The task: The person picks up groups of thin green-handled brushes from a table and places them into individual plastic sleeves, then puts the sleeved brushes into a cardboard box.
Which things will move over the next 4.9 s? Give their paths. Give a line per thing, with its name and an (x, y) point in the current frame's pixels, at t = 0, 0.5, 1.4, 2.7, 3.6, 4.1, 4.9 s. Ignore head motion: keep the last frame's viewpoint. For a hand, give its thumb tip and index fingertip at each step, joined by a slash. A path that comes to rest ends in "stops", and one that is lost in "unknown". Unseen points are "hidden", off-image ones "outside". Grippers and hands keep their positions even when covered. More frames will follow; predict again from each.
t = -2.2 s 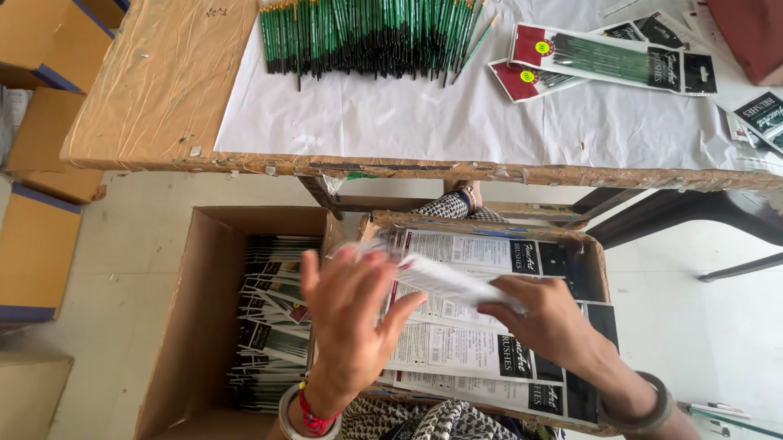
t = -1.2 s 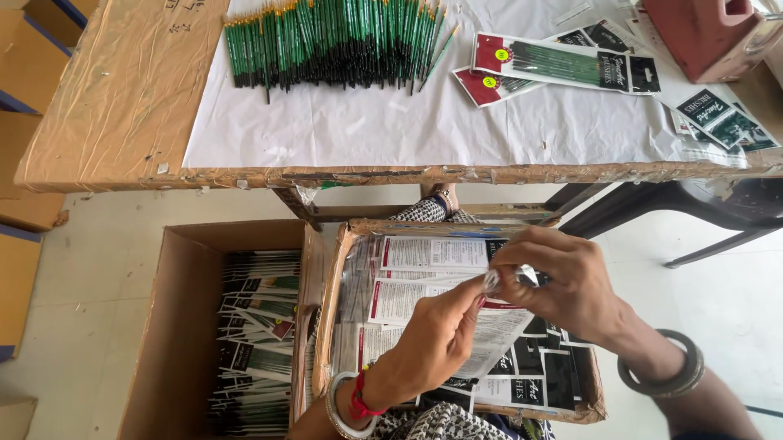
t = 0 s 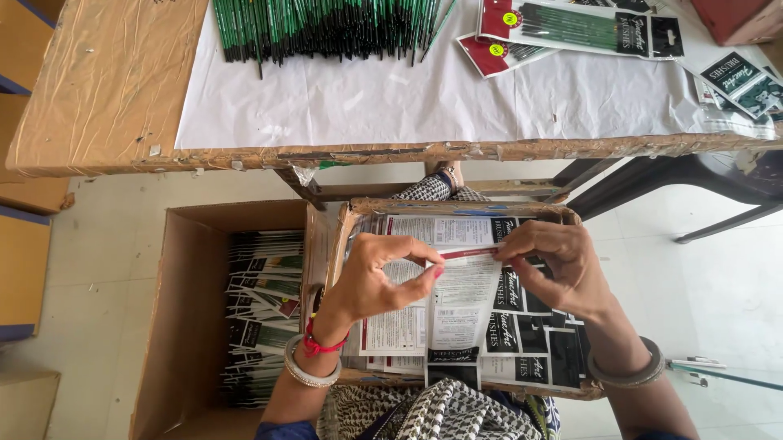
brush packet with red and black ends: (462, 310) (703, 243) (612, 64) stops
brush packet with red and black ends: hidden (456, 285) (444, 279) (464, 303) (457, 318) (460, 307) (457, 299)
left hand: (427, 273)/(441, 265) (400, 260)/(407, 249) (401, 283)/(401, 267) (448, 235)/(462, 226) (460, 248)/(472, 227) (445, 242)/(458, 217) (419, 232)/(427, 222)
right hand: (514, 262)/(505, 261) (617, 217)/(615, 185) (466, 281)/(461, 241) (504, 253)/(517, 224) (476, 254)/(467, 220) (578, 158)/(573, 149) (496, 220)/(492, 220)

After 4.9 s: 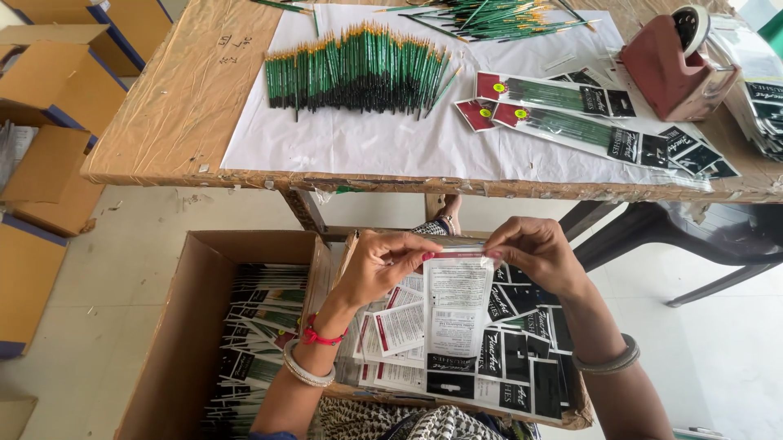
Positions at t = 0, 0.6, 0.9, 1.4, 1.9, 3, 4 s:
brush packet with red and black ends: (456, 318) (448, 314) (551, 275) (581, 74) stops
brush packet with red and black ends: hidden (449, 296) (449, 296) (449, 296) (448, 299) (501, 324) (489, 324)
left hand: (425, 253)/(433, 245) (430, 271)/(422, 259) (401, 280)/(402, 263) (410, 328)/(405, 290) (403, 310)/(403, 309) (481, 267)/(493, 251) (457, 270)/(465, 264)
right hand: (494, 250)/(490, 250) (489, 266)/(484, 252) (540, 297)/(531, 280) (495, 244)/(495, 211) (467, 329)/(453, 278) (498, 272)/(491, 242) (518, 274)/(517, 274)

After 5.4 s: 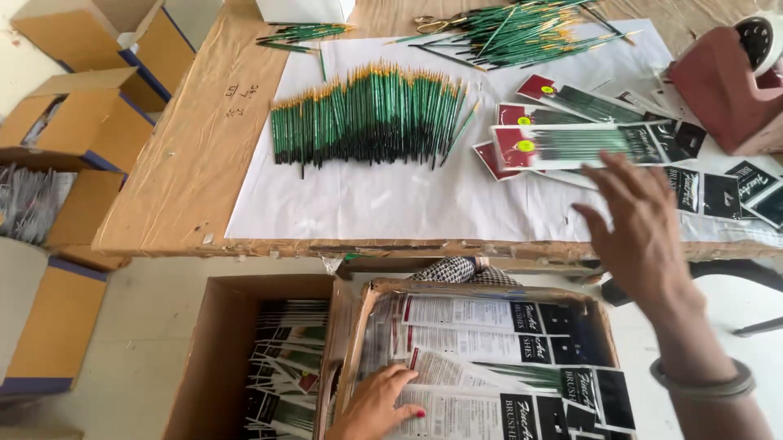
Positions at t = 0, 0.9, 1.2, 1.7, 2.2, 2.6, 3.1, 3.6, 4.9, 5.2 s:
brush packet with red and black ends: (477, 413) (478, 360) (478, 405) outside (470, 428) (467, 422) (465, 424) (468, 390) (596, 200) (596, 200)
brush packet with red and black ends: hidden hidden hidden hidden hidden hidden hidden (425, 434) (475, 392) (478, 404)
left hand: (423, 413)/(413, 374) (413, 397)/(368, 344) (467, 349)/(469, 343) (472, 382)/(487, 361) (455, 356)/(468, 331) (442, 367)/(448, 355) (440, 367)/(444, 360) (421, 340)/(433, 323) (462, 381)/(472, 368) (463, 344)/(481, 331)
right hand: (569, 216)/(576, 180) (480, 405)/(483, 371) (517, 377)/(527, 344) (480, 372)/(480, 350) (574, 352)/(563, 324) (521, 356)/(520, 357) (518, 366)/(518, 365) (492, 394)/(486, 380) (483, 422)/(489, 378) (518, 386)/(533, 347)

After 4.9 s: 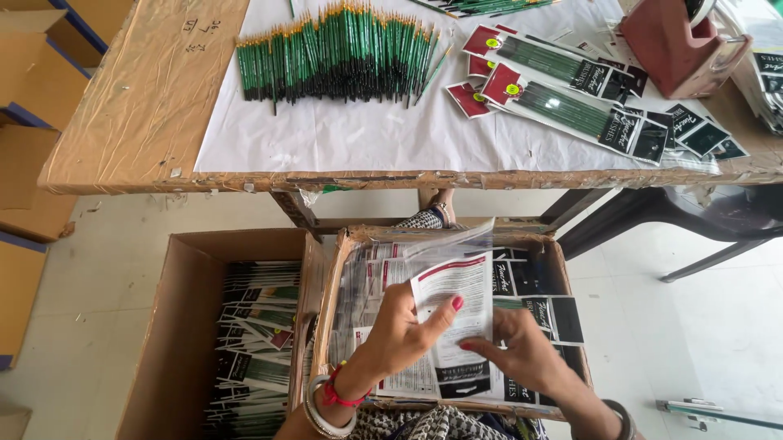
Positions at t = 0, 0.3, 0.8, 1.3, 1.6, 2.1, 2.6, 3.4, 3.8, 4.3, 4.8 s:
brush packet with red and black ends: (458, 320) (461, 327) (470, 340) (464, 337) (462, 335) (459, 343) (466, 332) (612, 141) stops
brush packet with red and black ends: hidden hidden hidden hidden hidden (407, 371) (407, 371) (445, 345) (467, 332) (472, 349) (460, 330)
left hand: (450, 298)/(457, 289) (449, 269)/(464, 259) (480, 307)/(488, 294) (457, 287)/(459, 244) (444, 286)/(443, 282) (428, 302)/(442, 298) (412, 290)/(413, 282) (424, 336)/(421, 324) (455, 299)/(458, 277) (473, 310)/(482, 293) (444, 288)/(455, 259)
right hand: (465, 346)/(469, 309) (498, 304)/(512, 267) (480, 289)/(480, 276) (542, 281)/(534, 257) (510, 283)/(511, 283) (510, 296)/(501, 296) (488, 332)/(475, 306) (460, 370)/(450, 326) (476, 342)/(477, 317) (473, 309)/(468, 278) (615, 255)/(600, 237)

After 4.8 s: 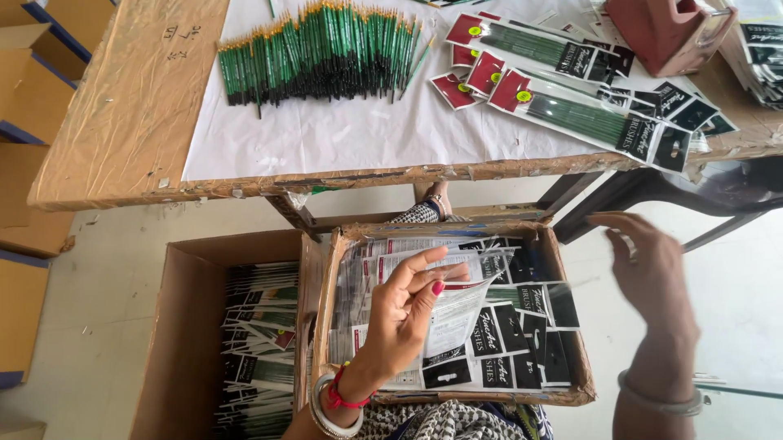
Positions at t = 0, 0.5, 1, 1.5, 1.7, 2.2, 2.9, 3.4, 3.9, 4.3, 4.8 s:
brush packet with red and black ends: (453, 323) (466, 320) (462, 329) (465, 328) (653, 245) (565, 99) stops
brush packet with red and black ends: hidden hidden hidden (404, 347) (404, 347) (445, 332) (460, 335) (472, 319) (447, 326) (452, 331) (458, 333)
left hand: (437, 283)/(447, 254) (432, 282)/(434, 274) (422, 293)/(433, 288) (415, 290)/(416, 275) (413, 323)/(414, 291) (410, 326)/(421, 318) (458, 276)/(462, 268) (467, 300)/(479, 279) (436, 281)/(448, 262) (424, 294)/(433, 287) (436, 299)/(436, 288)
right hand: (607, 242)/(593, 225) (501, 268)/(500, 270) (500, 282)/(497, 282) (475, 334)/(464, 303) (586, 196)/(585, 171) (456, 349)/(444, 310) (528, 266)/(539, 249) (510, 272)/(510, 260) (498, 289)/(490, 270) (500, 281)/(498, 280) (491, 296)/(492, 285)

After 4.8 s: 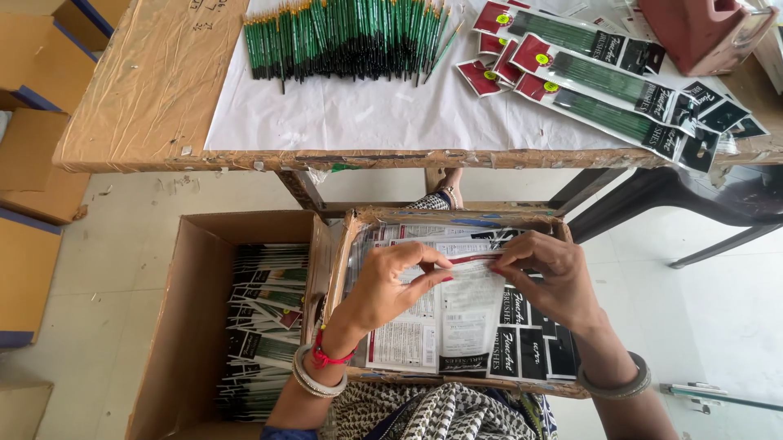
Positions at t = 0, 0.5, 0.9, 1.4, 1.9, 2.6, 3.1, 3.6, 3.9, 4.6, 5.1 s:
brush packet with red and black ends: (470, 313) (664, 249) (642, 61) stops
brush packet with red and black ends: (406, 342) (406, 342) (406, 342) (482, 303) (476, 331) (472, 326) (473, 322) (469, 331) (463, 318) (622, 92) (622, 92)
left hand: (446, 280)/(447, 269) (422, 302)/(426, 284) (403, 321)/(406, 316) (458, 286)/(434, 236) (472, 267)/(483, 247) (457, 270)/(470, 246) (450, 279)/(454, 272) (435, 293)/(447, 288) (437, 288)/(436, 272) (401, 272)/(406, 262) (398, 271)/(403, 261)
right hand: (500, 280)/(502, 270) (590, 190)/(597, 172) (463, 312)/(459, 280) (467, 332)/(459, 321) (490, 279)/(489, 256) (585, 235)/(572, 221) (518, 275)/(517, 277) (515, 295)/(514, 292) (517, 285)/(520, 263) (510, 236)/(494, 227) (467, 259)/(459, 222)

